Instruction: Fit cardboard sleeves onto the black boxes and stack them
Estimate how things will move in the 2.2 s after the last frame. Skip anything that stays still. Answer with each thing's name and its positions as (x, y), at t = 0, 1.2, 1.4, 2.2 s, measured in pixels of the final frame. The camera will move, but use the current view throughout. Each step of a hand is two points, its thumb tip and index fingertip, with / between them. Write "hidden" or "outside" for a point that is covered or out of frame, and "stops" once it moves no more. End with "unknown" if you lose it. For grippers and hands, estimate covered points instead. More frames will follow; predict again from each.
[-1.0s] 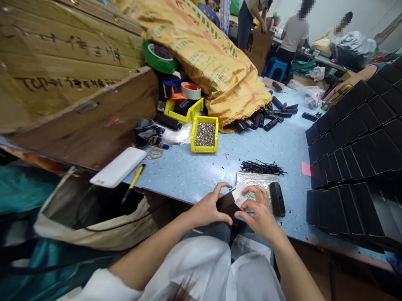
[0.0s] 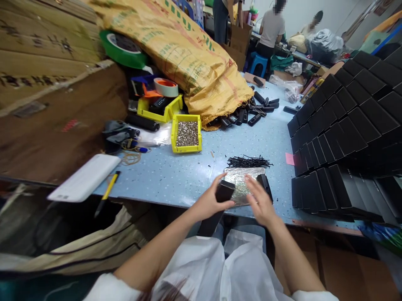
black cardboard sleeve: (221, 196) (216, 179) (214, 178) (229, 190)
short black cord: hidden (235, 161) (219, 174) hidden
left hand: (228, 200)/(223, 171) (218, 186)/(214, 164) (219, 187)/(215, 165) (222, 182)/(214, 159)
right hand: (252, 195)/(244, 181) (240, 156)/(239, 151) (224, 174)/(222, 171) (225, 215)/(242, 177)

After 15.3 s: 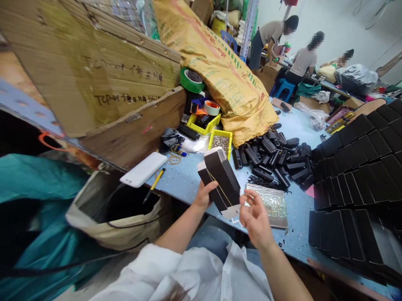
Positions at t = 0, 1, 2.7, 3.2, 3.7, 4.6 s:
bundle of flat black sleeves: (220, 181) (218, 181) (221, 201) (226, 192) (221, 201) (204, 174)
left hand: (214, 181)/(213, 174) (217, 196)/(210, 173) (213, 209)/(222, 205) (223, 194)/(221, 176) (213, 193)/(221, 189) (206, 193)/(205, 175)
right hand: (251, 204)/(254, 188) outside/(230, 293) (224, 197)/(222, 195) (223, 191)/(229, 173) (231, 213)/(217, 216) (214, 189)/(226, 160)

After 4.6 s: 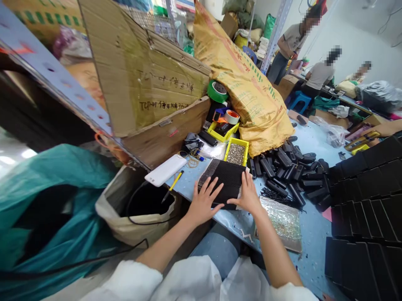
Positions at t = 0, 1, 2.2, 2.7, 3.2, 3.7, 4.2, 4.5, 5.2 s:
bundle of flat black sleeves: (223, 181) (226, 181) (233, 177) stops
black oblong plastic box: hidden hidden (280, 227) (280, 227) (313, 225) (302, 224) (315, 230) (323, 234) (323, 234)
black cardboard sleeve: hidden hidden (219, 208) (219, 208) (219, 208) (219, 208) (221, 208) (221, 209) (253, 234)
small metal piece: hidden hidden hidden (253, 148) (273, 216) (272, 224) hidden hidden hidden
left hand: (221, 201)/(223, 183) (222, 193)/(224, 175) (247, 151)/(246, 147) (253, 147)/(251, 149) (275, 220)/(271, 215) (271, 226)/(265, 219) (216, 208)/(221, 197) (216, 208)/(225, 195) (252, 255)/(252, 214)
right hand: (229, 198)/(243, 170) (265, 245)/(267, 229) (282, 232)/(283, 225) (280, 234)/(281, 224) (316, 218)/(312, 216) (307, 220)/(303, 223) unknown

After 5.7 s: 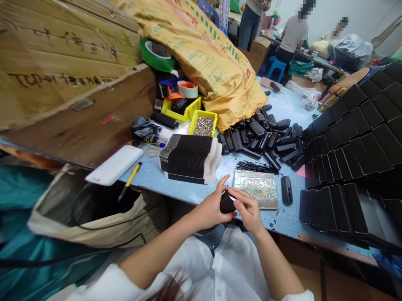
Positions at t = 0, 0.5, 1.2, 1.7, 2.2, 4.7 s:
black oblong plastic box: (286, 190) (288, 189) (242, 194) hidden hidden hidden
black cardboard sleeve: (227, 202) (230, 199) (229, 197) (227, 185) (228, 188) hidden
short black cord: hidden hidden hidden (255, 166) (238, 179) hidden
left hand: (235, 214)/(229, 176) (232, 187)/(230, 172) (233, 204)/(229, 182) (231, 194)/(227, 175) (230, 195)/(231, 176) (184, 180)/(186, 175)
right hand: (235, 202)/(229, 190) (280, 191)/(286, 183) (248, 186)/(245, 173) (255, 167)/(253, 161) (238, 182)/(236, 183) (277, 204)/(274, 191)

